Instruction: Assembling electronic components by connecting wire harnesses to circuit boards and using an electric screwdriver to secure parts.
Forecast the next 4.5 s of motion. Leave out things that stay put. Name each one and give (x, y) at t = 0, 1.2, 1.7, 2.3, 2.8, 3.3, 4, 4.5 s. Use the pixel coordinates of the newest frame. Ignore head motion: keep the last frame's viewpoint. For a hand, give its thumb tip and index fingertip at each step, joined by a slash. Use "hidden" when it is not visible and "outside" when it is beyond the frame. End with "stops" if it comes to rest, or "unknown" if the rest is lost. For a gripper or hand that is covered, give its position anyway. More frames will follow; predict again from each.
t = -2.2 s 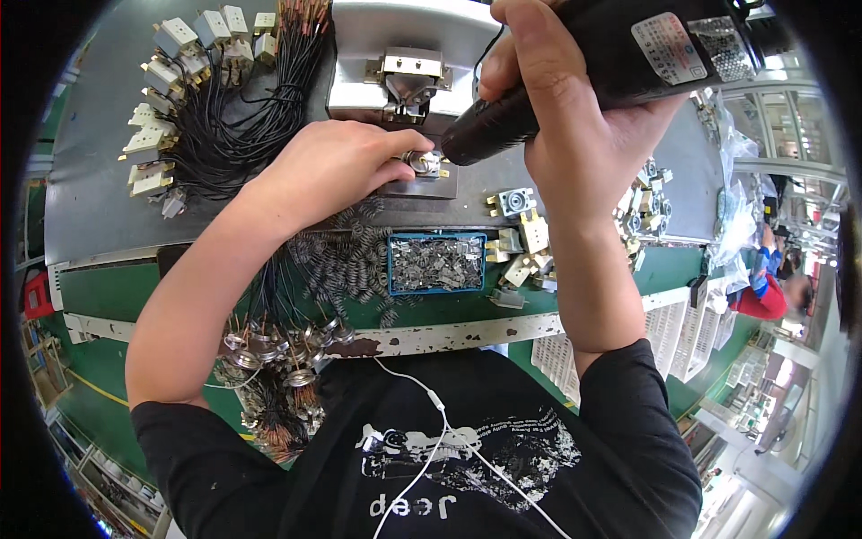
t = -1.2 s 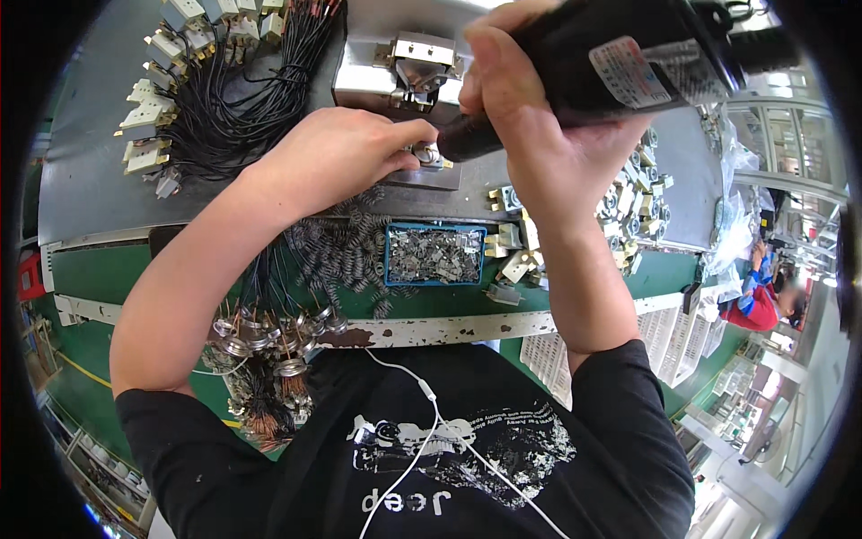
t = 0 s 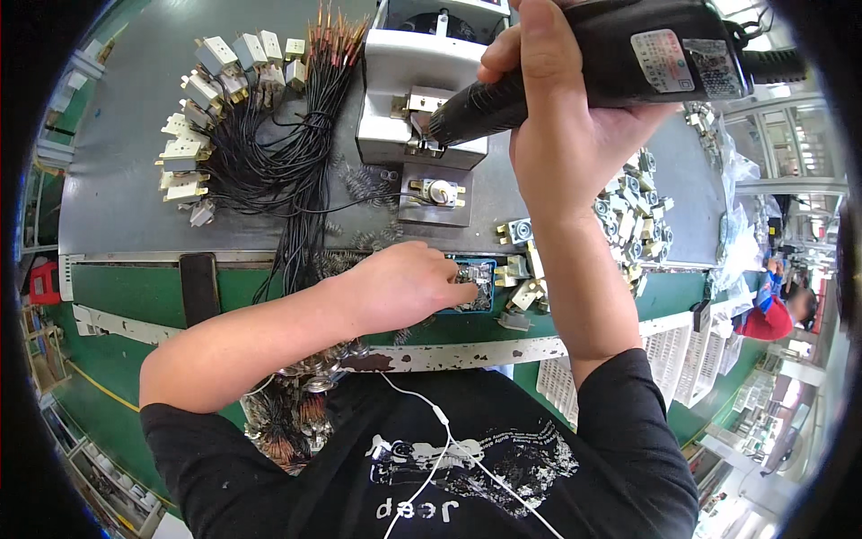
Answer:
black electric screwdriver: (593, 65) (603, 85) (547, 93) (468, 64) (471, 88) (612, 122) (568, 64) (568, 64)
thermostat housing with brass terminals: (438, 193) (441, 196) (443, 197) (442, 194) (440, 196) (446, 195) (205, 73) (205, 73)
left hand: (444, 302)/(452, 293) (426, 212)/(415, 202) (408, 205)/(406, 196) (412, 206)/(408, 189) (415, 203)/(409, 177) (427, 211)/(437, 180) (183, 93)/(179, 59) (326, 167)/(331, 152)
right hand: (508, 15)/(531, 2) (477, 37)/(514, 14) (452, 78)/(509, 30) (396, 68)/outside (383, 107)/outside (552, 50)/outside (565, 216)/(574, 196) (528, 241)/(532, 214)

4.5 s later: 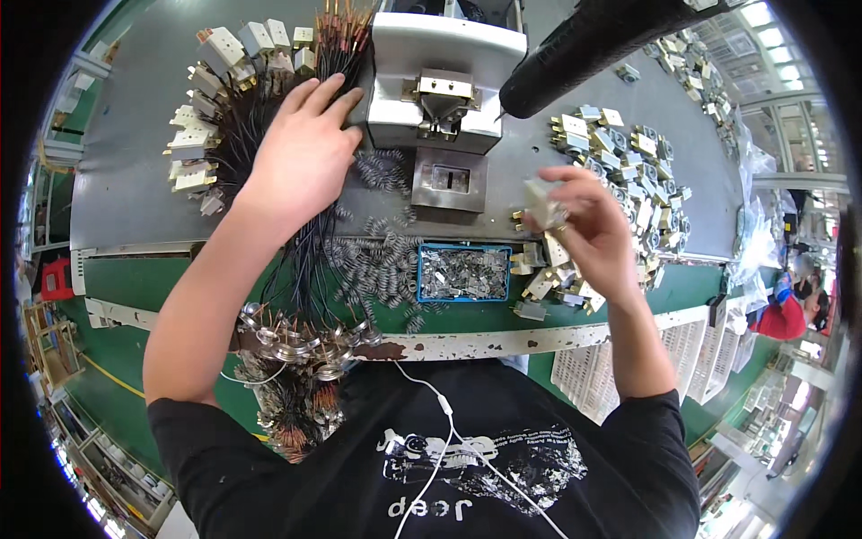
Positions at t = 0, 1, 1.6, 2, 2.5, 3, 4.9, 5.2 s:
thermostat housing with brass terminals: (544, 203) (446, 174) (456, 177) stops
black wire with round metal disc: hidden hidden hidden (339, 193) (345, 181) (365, 191) (385, 202) (386, 229)
left hand: (339, 152)/(344, 137) (331, 121)/(329, 112) (325, 132)/(310, 128) (316, 153)/(314, 139) (312, 270)/(321, 259) (289, 272)/(289, 272) (295, 278)/(306, 271) (299, 283)/(302, 274)
right hand: (545, 228)/(550, 199) (466, 196)/(450, 178) (364, 287)/(377, 284) (331, 202)/(343, 196) (337, 188)/(348, 189) (348, 186)/(344, 176) (365, 214)/(372, 157) (378, 274)/(353, 245)

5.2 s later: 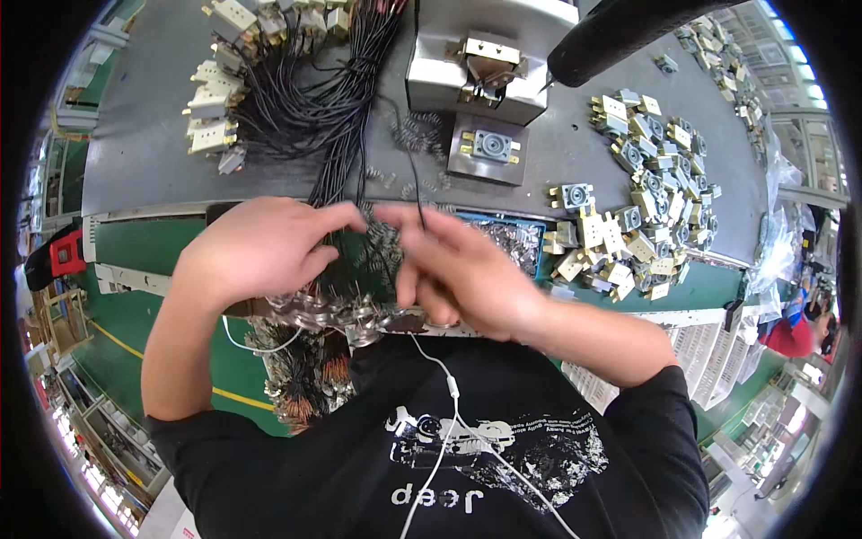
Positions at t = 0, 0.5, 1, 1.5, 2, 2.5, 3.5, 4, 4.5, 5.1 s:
black electric screwdriver: (622, 30) (622, 30) (622, 30) (622, 30) (622, 30) (622, 30) (622, 30) (622, 30) (599, 34) (661, 28)
black wire with round metal disc: (418, 195) (439, 206) (431, 221) (459, 213) (478, 180) (473, 178) (456, 202) (480, 148) (463, 143) (475, 150)
left hand: (321, 248)/(324, 238) (474, 156)/(478, 132) (481, 150)/(481, 139) (439, 229)/(445, 210) (436, 185)/(454, 172) (455, 190)/(447, 181) (458, 224)/(449, 190) (482, 166)/(503, 135) (469, 158)/(491, 132) (478, 161)/(486, 137)
right hand: (407, 241)/(381, 211) (462, 258)/(439, 234) (457, 266)/(438, 258) (493, 257)/(481, 201) (519, 200)/(517, 167) (528, 159)/(522, 128) (487, 224)/(472, 199) (556, 153)/(561, 120) outside outside

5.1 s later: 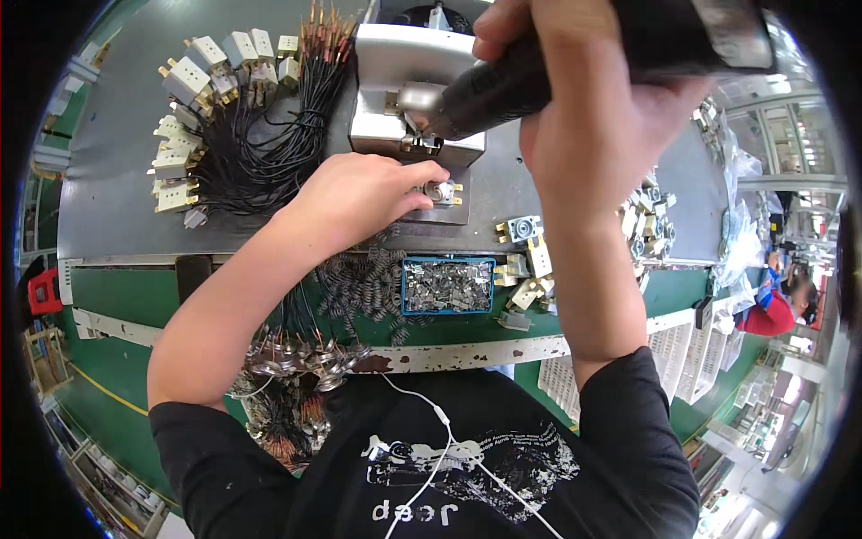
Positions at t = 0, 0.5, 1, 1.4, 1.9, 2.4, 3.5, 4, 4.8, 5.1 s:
black electric screwdriver: (593, 57) (568, 31) (525, 20) (608, 99) (589, 107) (588, 109) (632, 96) (578, 46) (554, 44) (573, 86)
black wire with round metal disc: (423, 191) (427, 190) (422, 194) (420, 190) (421, 189) (423, 191) (374, 204) (374, 204) hidden hidden
left hand: (425, 203)/(432, 179) (432, 202)/(439, 176) (428, 207)/(433, 180) (425, 202)/(433, 175) (426, 203)/(431, 176) (426, 201)/(433, 176) (438, 298)/(440, 291) (438, 294)/(448, 285) (419, 206)/(409, 198) (412, 207)/(408, 198)
right hand: outside (496, 7)/outside outside (517, 77)/(544, 51) (499, 83)/(502, 77) (483, 91)/(491, 93) (651, 8)/outside (474, 10)/outside (438, 28)/outside (436, 73)/(480, 7)

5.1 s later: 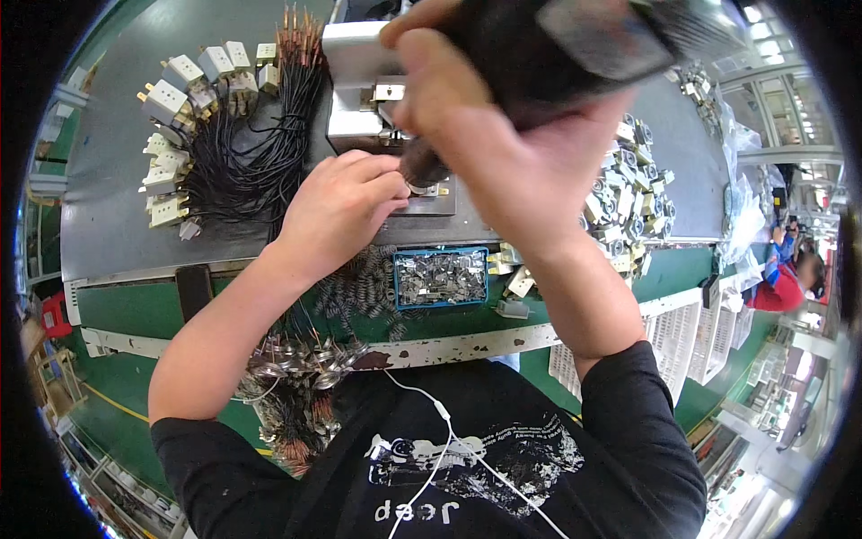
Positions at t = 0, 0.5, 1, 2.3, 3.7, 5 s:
black electric screwdriver: (539, 61) (467, 56) (404, 58) (608, 56) (507, 60) (507, 60)
thermostat housing with brass terminals: (426, 189) (416, 188) (422, 186) (429, 209) (146, 153) (146, 153)
thermostat housing with brass terminals: (506, 218) (506, 218) (506, 218) (506, 218) (457, 197) (424, 182)
left hand: (398, 201)/(393, 192) (393, 198)/(386, 192) (395, 197)/(392, 183) (399, 224)/(425, 199) (313, 167)/(313, 160) (267, 186)/(277, 164)
right hand: (388, 64)/outside (354, 87)/outside (318, 79)/outside (545, 39)/(641, 12) (461, 217)/(467, 144) (349, 317)/(332, 293)

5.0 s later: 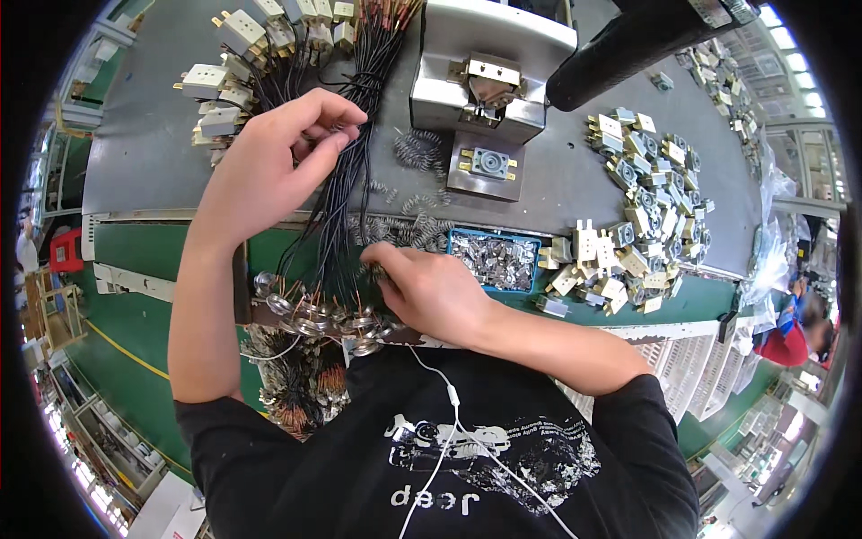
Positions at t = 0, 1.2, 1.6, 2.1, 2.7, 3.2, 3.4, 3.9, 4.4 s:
black wire with round metal disc: (365, 202) (444, 203) (438, 218) (431, 234) (454, 224) (458, 220) (459, 221) (467, 221) (482, 206)
left hand: (336, 137)/(349, 117) (358, 184)/(368, 162) (461, 161)/(475, 149) (480, 163)/(480, 152) (475, 168)/(477, 159) (475, 169)/(482, 156) (472, 171)/(484, 154) (429, 229)/(442, 213) (459, 218)/(457, 205)
right hand: (388, 288)/(376, 260) (522, 237)/(481, 217) (478, 296)/(483, 248) (455, 285)/(464, 263) (495, 273)/(484, 235) (498, 268)/(489, 231) (496, 269)/(487, 232) (495, 244)/(480, 222) (515, 223)/(507, 199)

